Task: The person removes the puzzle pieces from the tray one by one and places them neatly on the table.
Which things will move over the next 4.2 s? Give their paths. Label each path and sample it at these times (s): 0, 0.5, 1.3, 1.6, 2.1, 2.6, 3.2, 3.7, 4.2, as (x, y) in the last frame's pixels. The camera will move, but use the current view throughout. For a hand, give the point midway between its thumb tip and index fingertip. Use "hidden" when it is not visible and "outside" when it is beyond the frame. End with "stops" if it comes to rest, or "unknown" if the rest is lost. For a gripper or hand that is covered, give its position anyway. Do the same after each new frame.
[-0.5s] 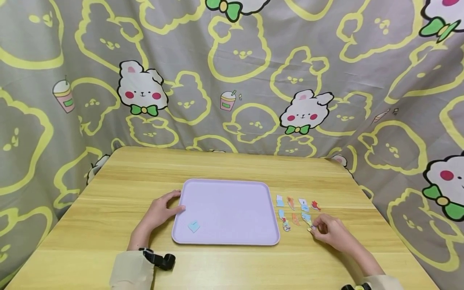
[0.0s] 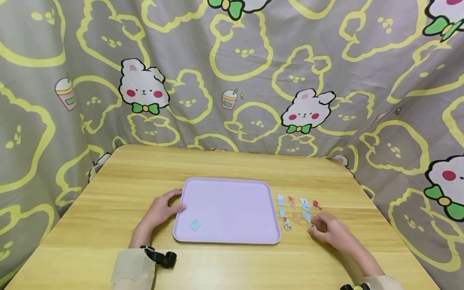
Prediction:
right hand: (312, 229) (289, 222) (234, 222) (219, 224) (203, 228) (194, 230) (195, 230) (197, 227) (204, 225)

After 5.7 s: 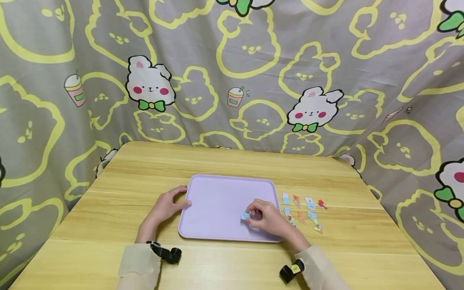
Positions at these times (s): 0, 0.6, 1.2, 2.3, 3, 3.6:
light blue square puzzle piece: (245, 216) (264, 216) (285, 217) (311, 218) (324, 220) (327, 220)
right hand: (247, 219) (267, 220) (288, 222) (314, 224) (328, 224) (330, 225)

